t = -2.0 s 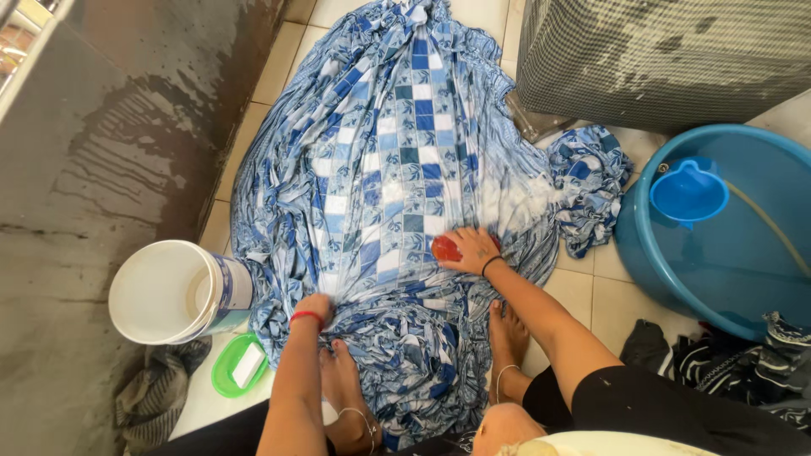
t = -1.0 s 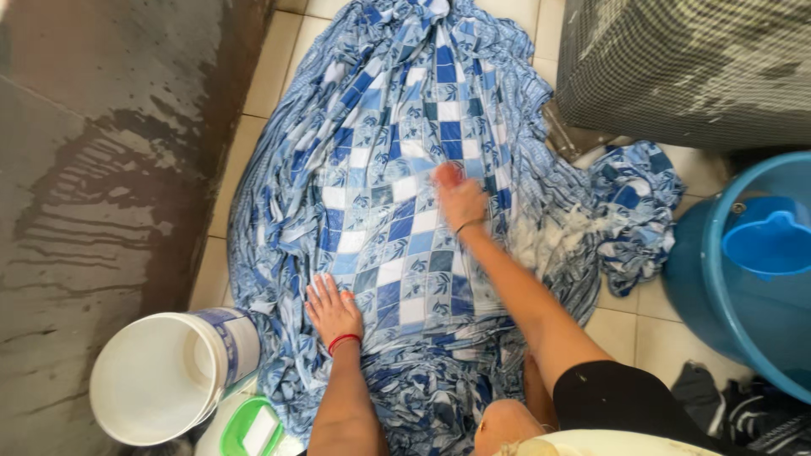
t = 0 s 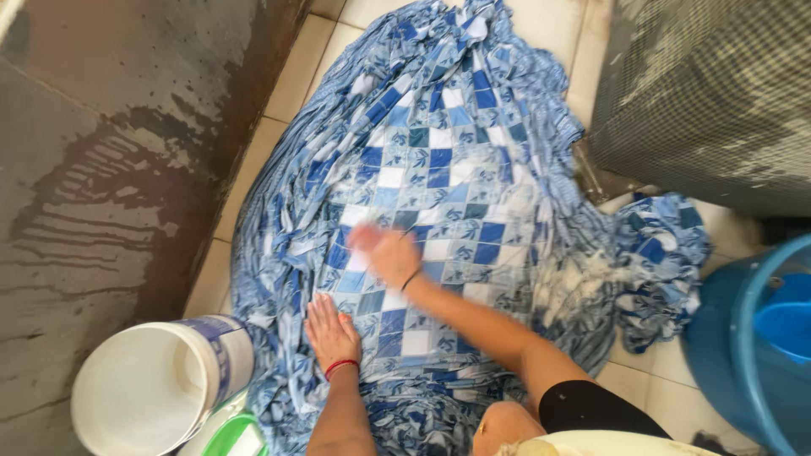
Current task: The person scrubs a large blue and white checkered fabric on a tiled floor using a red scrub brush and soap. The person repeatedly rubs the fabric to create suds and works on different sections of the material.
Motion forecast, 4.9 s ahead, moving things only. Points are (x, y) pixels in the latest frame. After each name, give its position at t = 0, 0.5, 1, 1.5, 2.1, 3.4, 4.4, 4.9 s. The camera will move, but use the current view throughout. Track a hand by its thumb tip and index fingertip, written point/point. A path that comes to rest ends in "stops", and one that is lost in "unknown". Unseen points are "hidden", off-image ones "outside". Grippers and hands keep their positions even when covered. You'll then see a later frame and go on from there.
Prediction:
red scrub brush: (374, 243) (476, 140) (424, 232) (432, 299) (483, 321) (414, 366) (453, 381) (605, 295)
large blue and white checkered fabric: (412, 234) (408, 248) (420, 239) (420, 243) (420, 235) (407, 280) (413, 262) (420, 275)
left hand: (344, 316)/(327, 296) (340, 321)/(320, 301) (341, 319)/(324, 298) (340, 321)/(319, 303) (410, 230)/(406, 225) (402, 393)/(393, 389) (393, 340)/(372, 318) (422, 354)/(409, 328)
right hand: (373, 241)/(386, 234) (456, 144)/(453, 124) (417, 232)/(417, 219) (427, 297)/(417, 282) (469, 333)/(486, 297) (406, 381)/(426, 344) (462, 358)/(461, 349) (580, 306)/(608, 278)

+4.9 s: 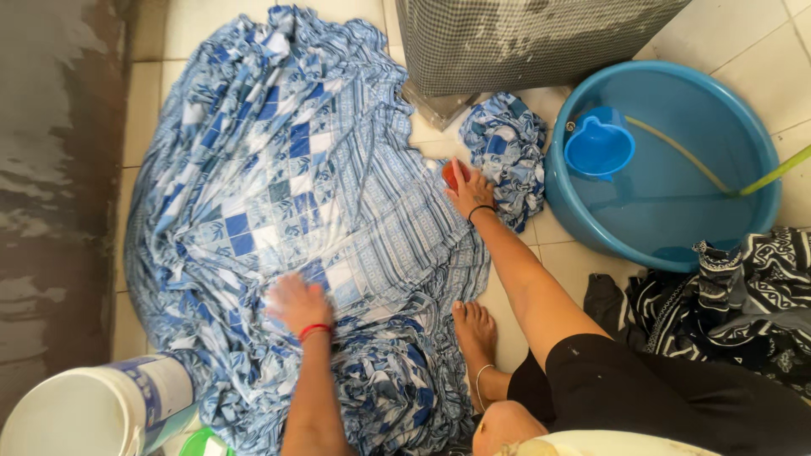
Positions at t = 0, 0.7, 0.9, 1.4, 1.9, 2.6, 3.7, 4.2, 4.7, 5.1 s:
red scrub brush: (459, 179) (449, 259) (437, 234) (400, 226) (395, 280) (317, 281) (313, 116) (246, 139) (325, 281) (402, 222)
large blue and white checkered fabric: (304, 228) (298, 253) (300, 250) (282, 205) (286, 211) (292, 220) (287, 223) (285, 217) (280, 223) (285, 246)
left hand: (323, 287)/(306, 272) (370, 343)/(362, 342) (386, 320)/(380, 308) (413, 324)/(424, 303) (416, 334)/(429, 314) (286, 299)/(264, 286) (281, 308)/(259, 298) (281, 307)/(257, 301) (275, 306)/(254, 296) (276, 307)/(279, 302)
right hand: (447, 197)/(454, 164) (445, 274)/(451, 236) (425, 253)/(438, 215) (388, 236)/(374, 218) (375, 284)/(366, 273) (295, 282)/(286, 268) (294, 122)/(309, 124) (243, 150)/(234, 130) (307, 295)/(291, 275) (390, 237)/(392, 207)

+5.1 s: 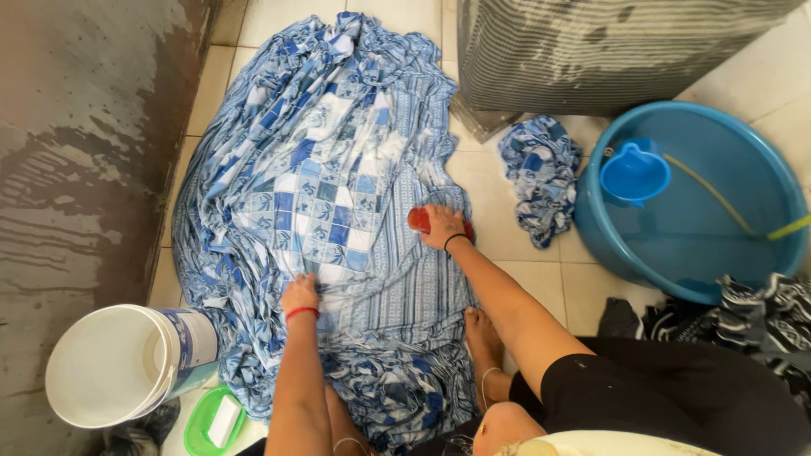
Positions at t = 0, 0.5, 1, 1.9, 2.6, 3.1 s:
red scrub brush: (435, 223) (418, 321) (420, 249) (428, 265) (395, 250) (398, 122)
large blue and white checkered fabric: (327, 228) (340, 241) (334, 236) (329, 208) (331, 205) (328, 202)
left hand: (310, 282)/(313, 279) (271, 329)/(269, 330) (407, 312)/(413, 296) (446, 357)/(464, 339) (310, 259)/(295, 245) (300, 275)/(282, 263)
right hand: (421, 234)/(427, 208) (417, 340)/(412, 309) (411, 274)/(413, 234) (413, 279)/(402, 266) (373, 258)/(373, 245) (371, 125)/(384, 109)

